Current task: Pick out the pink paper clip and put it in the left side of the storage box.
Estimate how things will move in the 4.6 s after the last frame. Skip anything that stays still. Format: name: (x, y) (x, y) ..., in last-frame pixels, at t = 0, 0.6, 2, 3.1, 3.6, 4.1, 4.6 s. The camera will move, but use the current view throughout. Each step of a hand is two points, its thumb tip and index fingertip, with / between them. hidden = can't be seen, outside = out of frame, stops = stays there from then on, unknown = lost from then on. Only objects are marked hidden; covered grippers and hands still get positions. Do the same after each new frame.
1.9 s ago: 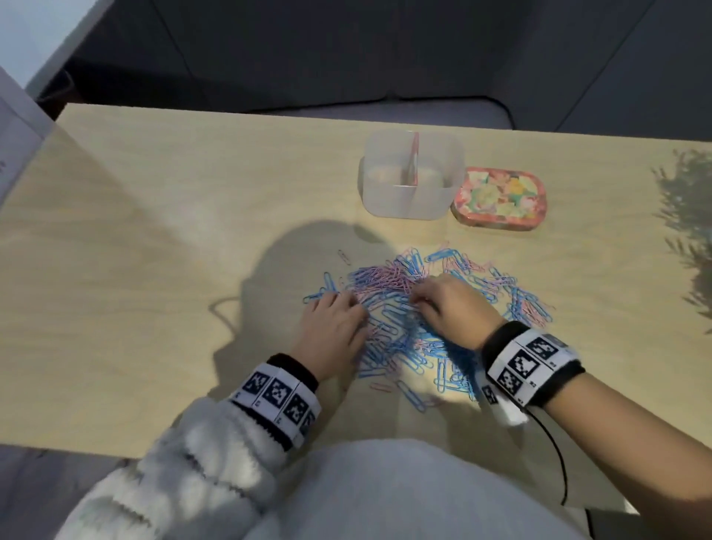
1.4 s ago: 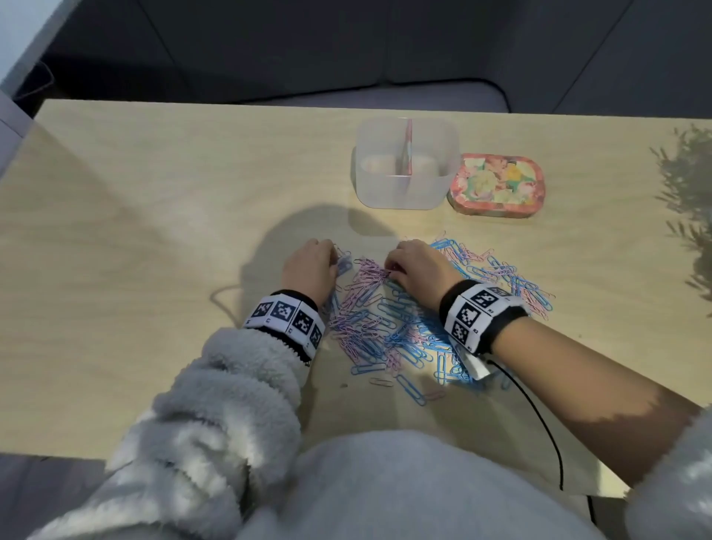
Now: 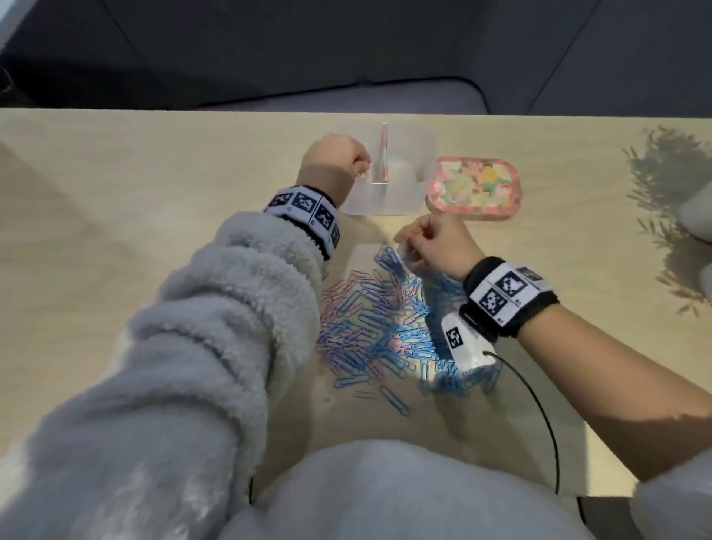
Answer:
second bunch of pink paper clips: hidden (356, 280) (343, 295) (371, 170) (353, 172) stops
left hand: (364, 159)/(363, 171) (346, 319)/(346, 312) (333, 292)/(334, 289) (368, 158)/(364, 167) (295, 292)/(285, 288) (308, 281)/(303, 277) (308, 280)/(305, 276)
right hand: (414, 237)/(405, 246) (384, 280)/(376, 279) (357, 288)/(357, 285) (395, 155)/(390, 175) (318, 273)/(318, 263) (376, 261)/(374, 260) (310, 261)/(316, 258)

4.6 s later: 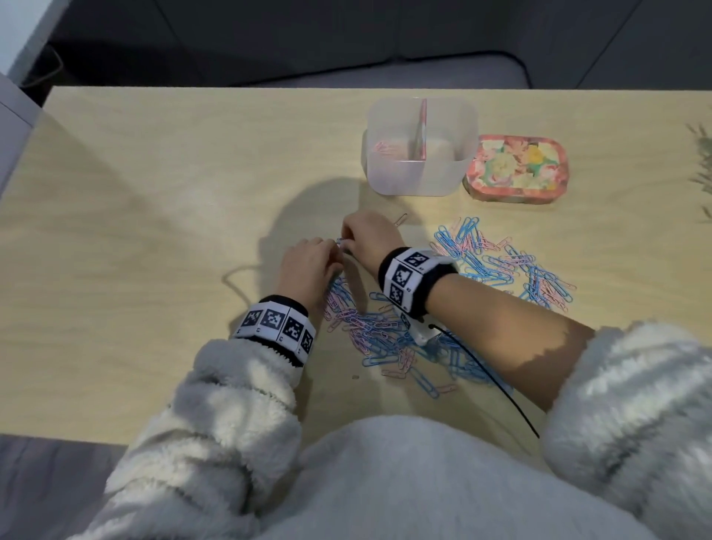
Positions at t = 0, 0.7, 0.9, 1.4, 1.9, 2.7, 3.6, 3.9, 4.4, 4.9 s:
left hand: (339, 259)/(336, 255) (346, 235)/(343, 239) (352, 243)/(348, 235) (312, 245)/(313, 246) (317, 296)/(317, 292) (306, 268)/(309, 265) (264, 251)/(279, 245) (297, 268)/(295, 264) (312, 265)/(308, 266) (299, 243)/(297, 254)
right hand: (342, 241)/(347, 238) (407, 221)/(398, 216) (401, 236)/(403, 236) (367, 252)/(352, 252) (340, 233)/(352, 238) (375, 243)/(365, 245) (356, 245)/(360, 250) (383, 227)/(383, 231) (370, 248)/(375, 255) (343, 287)/(356, 293)

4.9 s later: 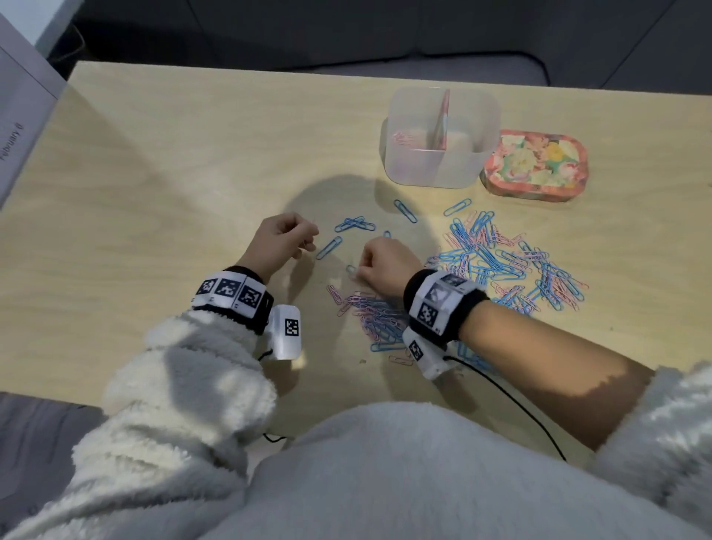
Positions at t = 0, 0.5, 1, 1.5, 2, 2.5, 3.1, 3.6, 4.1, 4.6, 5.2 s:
left hand: (314, 227)/(312, 237) (324, 259)/(319, 256) (337, 302)/(335, 294) (321, 236)/(327, 241) (333, 221)/(334, 232) (346, 227)/(340, 231) (427, 115)/(420, 121) (366, 206)/(378, 206) (355, 292)/(352, 291) (345, 291)/(350, 283) (366, 296)/(370, 300)
right hand: (355, 273)/(368, 280) (365, 271)/(370, 269) (354, 277)/(361, 278) (389, 264)/(399, 269) (378, 250)/(392, 269) (378, 295)/(382, 300) (469, 201)/(477, 196) (409, 125)/(403, 130) (405, 303)/(396, 294) (358, 273)/(351, 269) (417, 276)/(407, 273)

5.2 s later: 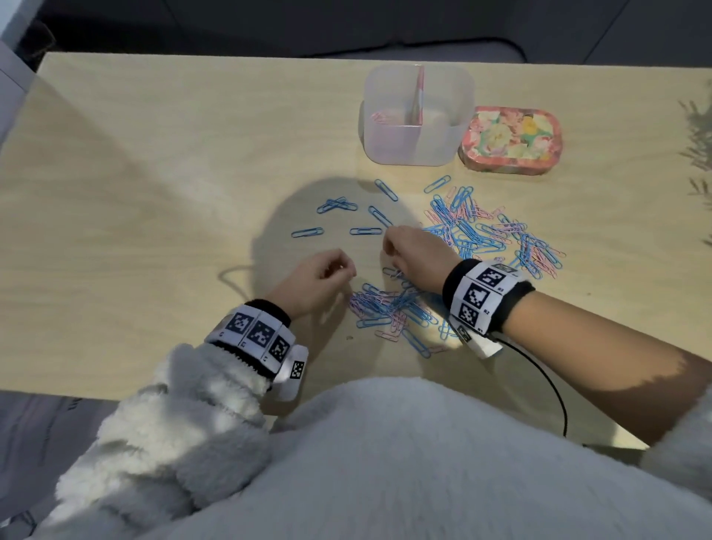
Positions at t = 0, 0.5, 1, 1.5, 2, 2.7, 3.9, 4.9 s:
third bunch of pink paper clips: hidden (358, 305) (358, 305) (358, 305) (358, 305) (358, 305) (366, 300) (361, 254)
left hand: (350, 273)/(354, 276) (341, 251)/(342, 253) (365, 285)/(361, 279) (328, 272)/(338, 259) (338, 308)/(342, 287) (355, 286)/(351, 279) (368, 282)/(362, 290) (372, 253)/(363, 254)
right hand: (400, 253)/(390, 251) (405, 257)/(407, 261) (379, 257)/(382, 266) (390, 250)/(388, 239) (387, 274)/(387, 268) (402, 248)/(400, 248) (396, 262)/(388, 265) (392, 88)/(392, 86)

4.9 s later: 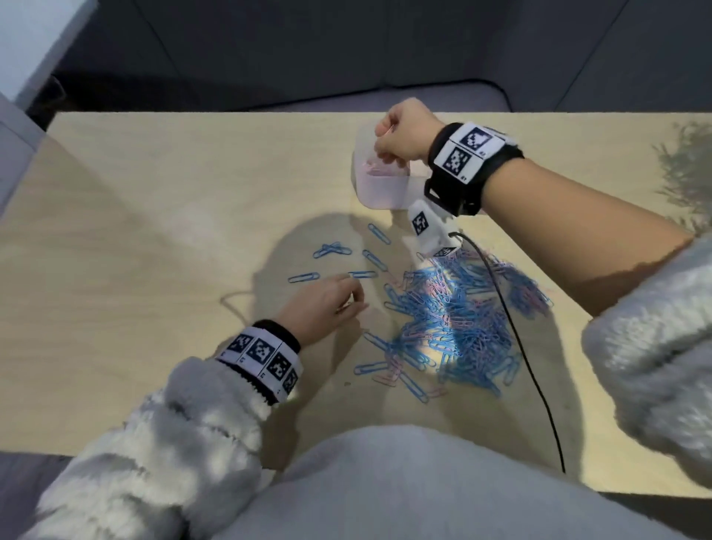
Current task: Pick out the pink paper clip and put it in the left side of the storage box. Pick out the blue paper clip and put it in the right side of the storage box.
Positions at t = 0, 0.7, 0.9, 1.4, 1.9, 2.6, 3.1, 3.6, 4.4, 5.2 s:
third bunch of pink paper clips: (356, 303) (399, 157) hidden hidden hidden hidden hidden hidden hidden hidden
fourth bunch of pink paper clips: hidden hidden hidden (450, 279) (471, 270) (438, 253) (440, 252) (452, 263) (403, 162) hidden
pink paper clip: hidden hidden hidden hidden hidden hidden (428, 256) (422, 261) (383, 263) hidden
left hand: (367, 299)/(358, 299) (393, 154)/(393, 152) (399, 204)/(406, 205) (392, 280)/(383, 273) (383, 253)/(385, 253) (393, 294)/(391, 289) (405, 270)/(425, 258) (403, 270)/(411, 271) (379, 261)/(378, 263) (395, 152)/(390, 149)
right hand: (380, 144)/(380, 143) (464, 236)/(451, 242) (457, 272)/(449, 276) (445, 289)/(447, 290) (473, 259)/(457, 257) (425, 258)/(427, 253) (436, 254)/(429, 258) (444, 273)/(440, 269) (404, 160)/(409, 166) (503, 220)/(493, 220)

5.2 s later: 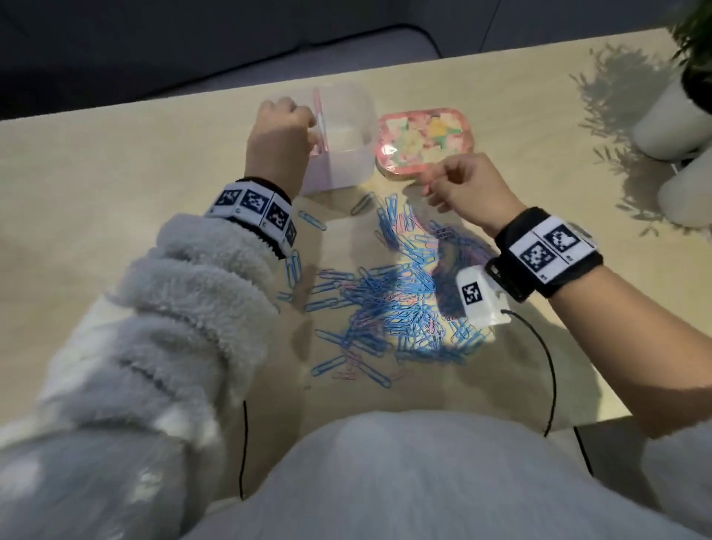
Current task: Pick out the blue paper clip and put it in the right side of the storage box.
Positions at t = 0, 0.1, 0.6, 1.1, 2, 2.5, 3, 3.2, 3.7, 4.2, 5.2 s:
left hand: (306, 129)/(301, 125) (328, 137)/(326, 134) (380, 233)/(381, 224) (356, 235)/(355, 228) (370, 241)/(367, 236) (379, 238)/(384, 220) (372, 239)/(374, 237) (378, 234)/(381, 232) (381, 225)/(382, 213) (387, 222)/(391, 218) (366, 225)/(367, 225)
right hand: (435, 185)/(424, 188) (448, 213)/(440, 217) (434, 221)/(422, 220) (413, 224)/(415, 230) (391, 226)/(389, 233) (436, 203)/(427, 207) (412, 200)/(412, 206) (435, 192)/(428, 192) (420, 220)/(411, 212) (405, 224)/(397, 224) (375, 159)/(377, 160)

